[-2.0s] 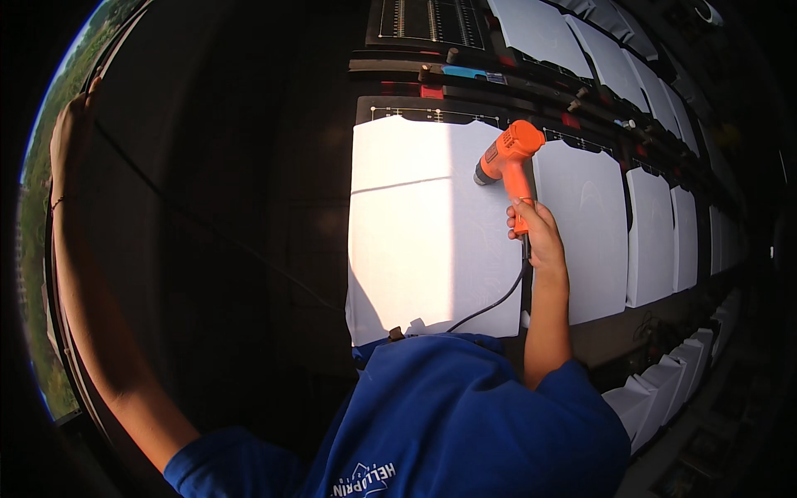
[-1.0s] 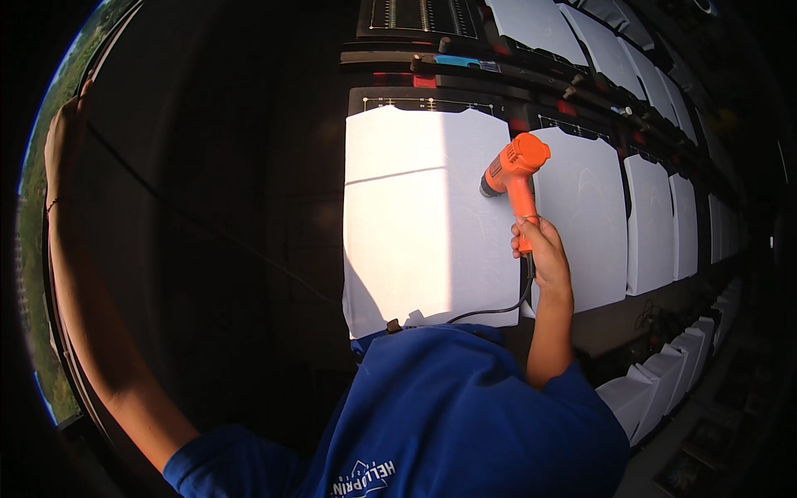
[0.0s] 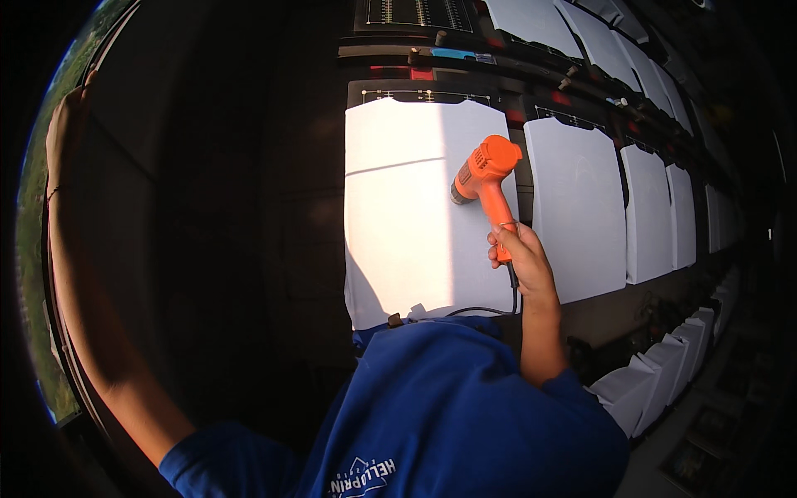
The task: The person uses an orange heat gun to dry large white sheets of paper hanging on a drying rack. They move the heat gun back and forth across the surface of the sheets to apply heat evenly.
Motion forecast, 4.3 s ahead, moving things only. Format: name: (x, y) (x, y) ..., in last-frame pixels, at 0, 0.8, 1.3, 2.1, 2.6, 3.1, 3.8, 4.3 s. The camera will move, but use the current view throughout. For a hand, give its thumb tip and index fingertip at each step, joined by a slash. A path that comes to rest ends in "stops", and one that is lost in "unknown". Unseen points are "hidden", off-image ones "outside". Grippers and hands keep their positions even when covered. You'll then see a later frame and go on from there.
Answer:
orange heat gun: (487, 176) (391, 200) (529, 201) (516, 206) (399, 214) (527, 220) (411, 231) (521, 230)
black power cord: (149, 177) (147, 168) (147, 168) (149, 164) (140, 162) (147, 170) (137, 225) (143, 211)
left hand: (92, 76)/(76, 108) (93, 68)/(74, 102) (93, 71)/(77, 103) (94, 67)/(75, 98) (88, 65)/(78, 89) (85, 73)/(78, 81) (65, 139)/(55, 172) (65, 127)/(54, 158)
right hand: (497, 228)/(491, 231) (416, 250)/(415, 252) (525, 241)/(519, 245) (517, 249)/(511, 254) (417, 270)/(412, 263) (528, 262)/(520, 260) (434, 282)/(428, 279) (523, 275)/(515, 274)

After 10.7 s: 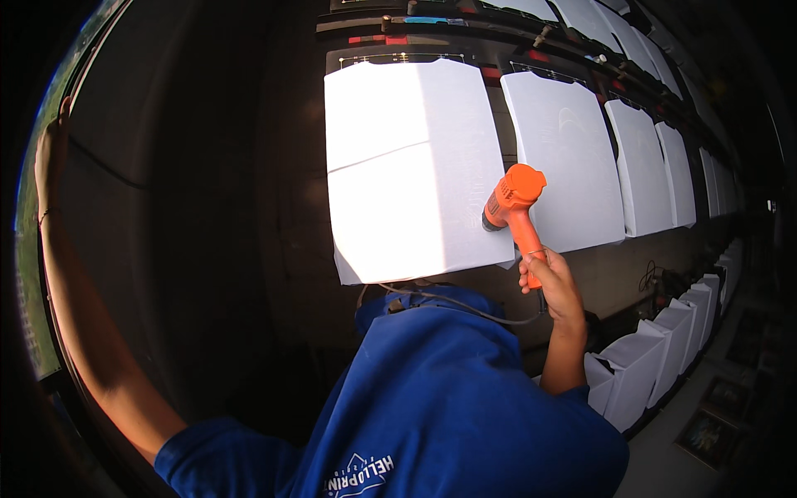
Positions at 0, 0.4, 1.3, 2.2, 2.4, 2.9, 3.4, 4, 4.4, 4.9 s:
orange heat gun: (514, 205) (517, 189) (516, 290) (598, 448) (591, 471) (600, 481) (596, 477) (598, 473) (592, 479) (587, 483)
black power cord: hidden (132, 182) (374, 221) (631, 322) (644, 321) (649, 325) stops
right hand: (526, 255)/(521, 258) (516, 238)/(512, 241) (485, 330)/(477, 314) (591, 445)/(590, 433) (590, 467)/(586, 456) (600, 479)/(594, 473) (595, 471)/(590, 467) (597, 470)/(593, 466) (591, 475)/(587, 470) (585, 478)/(581, 474)

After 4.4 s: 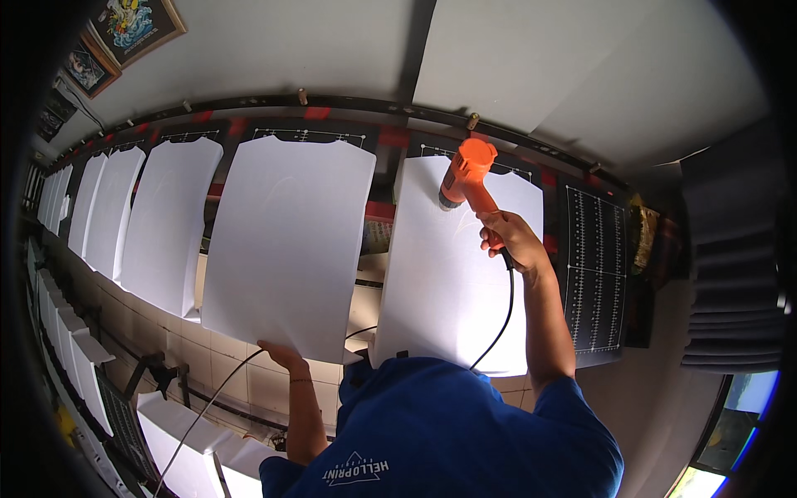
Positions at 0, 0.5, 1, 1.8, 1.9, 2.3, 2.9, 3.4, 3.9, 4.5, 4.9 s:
orange heat gun: (470, 178) (482, 177) (478, 204) (440, 220) (449, 220) (492, 205) (505, 188) (517, 199) (529, 196) (541, 192) (550, 201)
right hand: (485, 216)/(482, 228) (496, 214)/(495, 228) (499, 238)/(494, 248) (464, 263)/(466, 273) (472, 266)/(472, 276) (506, 244)/(500, 254) (516, 222)/(509, 233) (524, 237)/(521, 251) (538, 230)/(533, 245) (544, 226)/(539, 238) (549, 234)/(541, 241)

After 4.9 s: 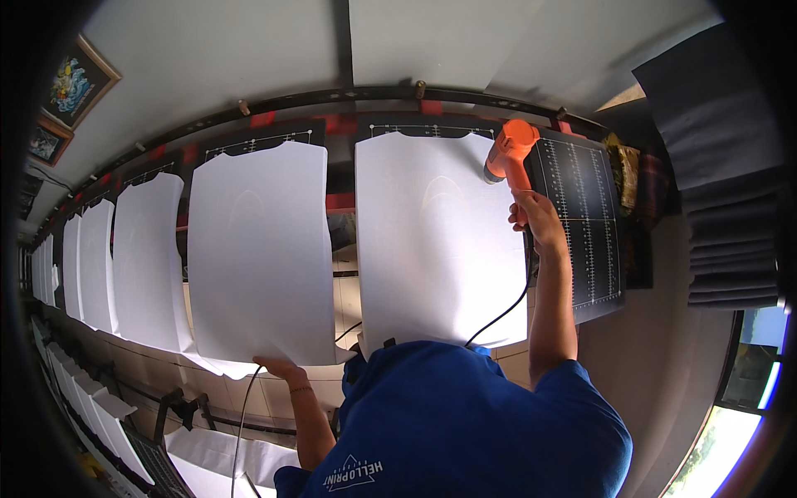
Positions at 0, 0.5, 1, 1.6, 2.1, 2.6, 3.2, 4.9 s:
orange heat gun: (512, 156) (513, 168) (509, 183) (529, 198) (517, 214) (451, 222) (400, 251) (541, 242)
black power cord: (252, 378) (253, 381) (253, 378) (253, 377) (242, 380) (231, 376) stops
left hand: (253, 358)/(261, 341) (252, 357)/(260, 341) (253, 356)/(260, 339) (253, 353)/(259, 342) (244, 352)/(252, 345) (230, 347)/(239, 337) stops
right hand: (517, 191)/(511, 200) (527, 203)/(523, 216) (525, 221)/(518, 233) (535, 238)/(531, 252) (535, 253)/(525, 266) (480, 264)/(474, 277) (439, 291)/(440, 299) (546, 284)/(536, 287)

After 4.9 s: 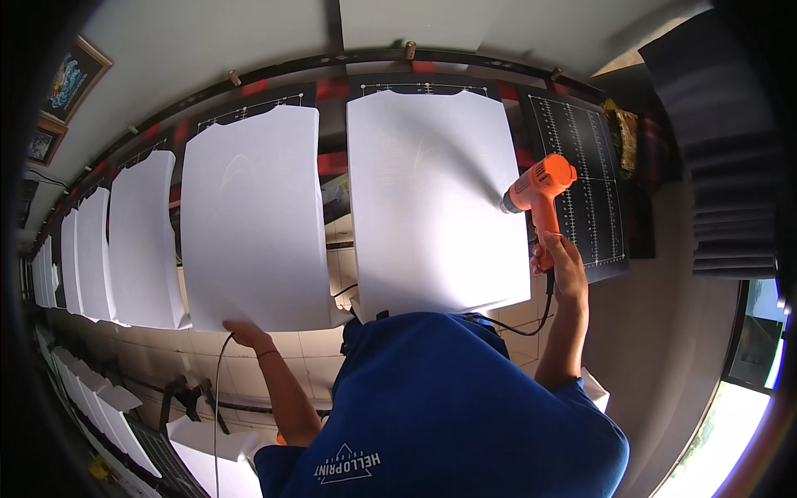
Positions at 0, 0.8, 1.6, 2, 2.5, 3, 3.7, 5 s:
orange heat gun: (540, 189) (485, 194) (436, 208) (536, 211) (431, 217) (560, 223) (441, 222) (421, 252)
black power cord: (224, 347) (226, 358) (189, 347) (192, 344) (193, 345) (192, 344) (193, 346) (204, 346)
left hand: (224, 319)/(235, 312) (228, 336)/(237, 326) (196, 312)/(195, 312) (198, 312)/(197, 313) (198, 310)/(198, 312) (198, 310)/(198, 313) (198, 311)/(198, 312) (206, 314)/(219, 320)
right hand: (548, 232)/(538, 238) (502, 243)/(494, 256) (460, 260)/(452, 272) (535, 252)/(525, 258) (456, 272)/(450, 283) (565, 265)/(551, 263) (467, 276)/(457, 286) (458, 303)/(456, 307)

